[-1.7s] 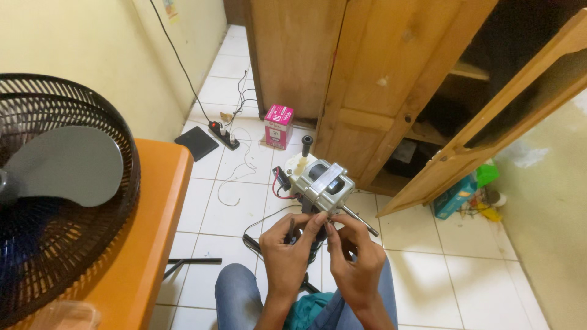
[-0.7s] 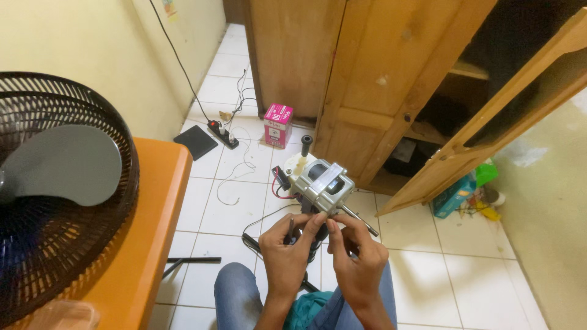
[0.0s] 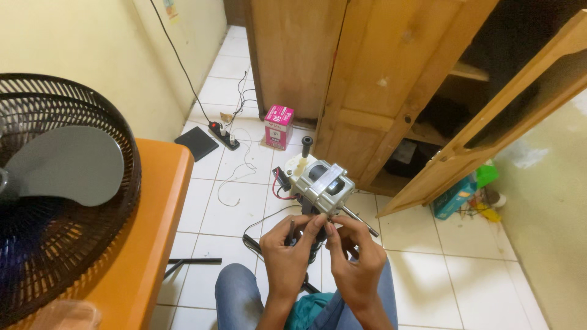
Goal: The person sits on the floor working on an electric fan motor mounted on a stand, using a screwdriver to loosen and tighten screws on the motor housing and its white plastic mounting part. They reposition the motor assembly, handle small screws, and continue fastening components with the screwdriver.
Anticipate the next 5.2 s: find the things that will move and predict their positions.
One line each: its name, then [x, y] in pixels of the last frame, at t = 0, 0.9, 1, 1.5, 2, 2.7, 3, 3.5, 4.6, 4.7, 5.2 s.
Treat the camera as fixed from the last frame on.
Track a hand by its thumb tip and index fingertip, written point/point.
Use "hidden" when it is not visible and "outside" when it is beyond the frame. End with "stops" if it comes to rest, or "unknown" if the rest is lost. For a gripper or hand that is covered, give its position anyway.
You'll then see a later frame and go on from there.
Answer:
black-handled screwdriver: [291, 235] [292, 236] [292, 236] [293, 237] [294, 236] [292, 240] [274, 250] [214, 276] outside outside [152, 324]
small metal screw: hidden hidden hidden hidden hidden [326, 224] [310, 227] [246, 239] [148, 298] [150, 296] hidden
left hand: [321, 218]/[318, 220] [322, 218]/[319, 220] [322, 218]/[319, 220] [323, 218]/[321, 219] [324, 218]/[321, 218] [321, 221]/[318, 217] [302, 228]/[304, 224] [241, 245]/[243, 243] [141, 314]/[150, 304] [142, 311]/[152, 302] [150, 294]/[181, 279]
right hand: [328, 226]/[336, 220] [331, 226]/[339, 220] [331, 227]/[336, 219] [333, 229]/[340, 216] [333, 224]/[342, 218] [328, 230]/[338, 222] [314, 235]/[322, 224] [252, 244]/[254, 229] [162, 295]/[149, 285] [167, 293]/[154, 282] [190, 275]/[183, 267]

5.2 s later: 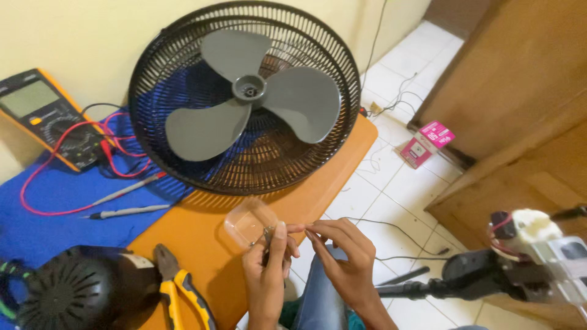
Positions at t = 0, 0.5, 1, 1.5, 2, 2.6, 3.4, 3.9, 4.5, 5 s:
black-handled screwdriver: [268, 249] [323, 249] [387, 268] [457, 321] outside outside outside outside outside outside
fan motor on a stand: [555, 257] [555, 257] [555, 257] [555, 257] [508, 248] [492, 245] [487, 248] [482, 249] [480, 248] [478, 246]
left hand: [279, 227]/[301, 230] [334, 230]/[359, 240] [398, 251]/[411, 282] [497, 304]/[502, 311] [580, 260]/[560, 255] [556, 261]/[516, 267] [550, 263]/[511, 272] [548, 269]/[513, 270] [540, 276]/[527, 277] [540, 288]/[524, 282]
right hand: [312, 234]/[313, 225] [360, 247]/[369, 239] [421, 292]/[433, 279] outside/[479, 316] outside outside/[499, 318] outside/[492, 318] outside/[499, 318] outside/[519, 319] outside

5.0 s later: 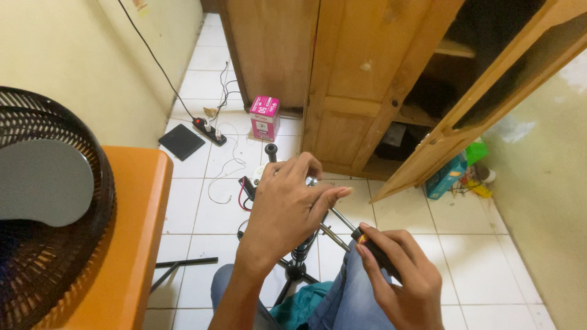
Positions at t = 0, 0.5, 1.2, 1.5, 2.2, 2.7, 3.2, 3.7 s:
black-handled screwdriver: [361, 238] [370, 245] [359, 220] [352, 215] [341, 208] [339, 204] stops
left hand: [345, 193]/[341, 192] [348, 201]/[337, 196] [337, 196]/[343, 200] stops
right hand: [361, 249]/[366, 224] [371, 253]/[377, 233] [343, 228]/[344, 216] [334, 217]/[332, 213] [323, 206]/[324, 207] [322, 205]/[321, 198] [324, 202]/[324, 196] [325, 199]/[324, 197]

